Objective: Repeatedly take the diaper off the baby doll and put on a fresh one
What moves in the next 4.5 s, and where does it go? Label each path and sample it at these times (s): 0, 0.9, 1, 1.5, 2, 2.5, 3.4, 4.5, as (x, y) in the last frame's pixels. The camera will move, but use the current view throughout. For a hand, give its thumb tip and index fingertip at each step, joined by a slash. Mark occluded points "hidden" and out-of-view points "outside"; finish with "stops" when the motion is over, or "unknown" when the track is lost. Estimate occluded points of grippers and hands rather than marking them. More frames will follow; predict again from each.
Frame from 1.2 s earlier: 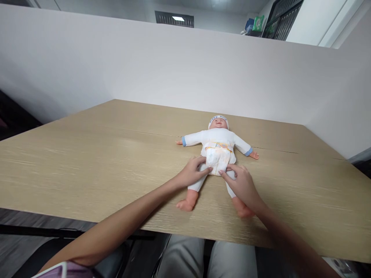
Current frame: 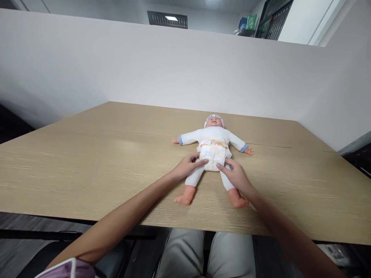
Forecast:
white disposable diaper: (213, 155) (215, 156) (214, 158) (211, 161) outside outside outside outside
left hand: (210, 161)/(211, 160) (196, 142)/(193, 135) (196, 141)/(193, 134) (196, 142)/(191, 138) (204, 270)/(194, 248) (208, 257)/(203, 243) outside outside
right hand: (217, 163)/(218, 167) (233, 144)/(237, 136) (231, 144)/(234, 137) (231, 145)/(232, 146) (260, 203)/(249, 188) (242, 272)/(225, 245) outside outside

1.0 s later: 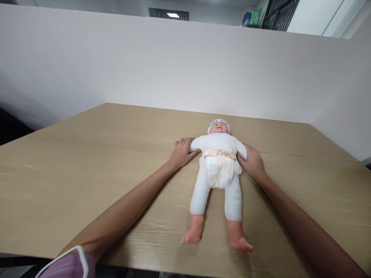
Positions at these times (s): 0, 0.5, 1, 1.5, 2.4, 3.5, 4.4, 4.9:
white disposable diaper: (220, 169) (217, 174) outside outside outside outside hidden hidden
left hand: (199, 150)/(196, 141) (199, 151)/(193, 146) outside outside outside outside outside unknown
right hand: (239, 153)/(242, 144) (239, 155)/(239, 155) (287, 247)/(267, 219) outside outside outside outside unknown

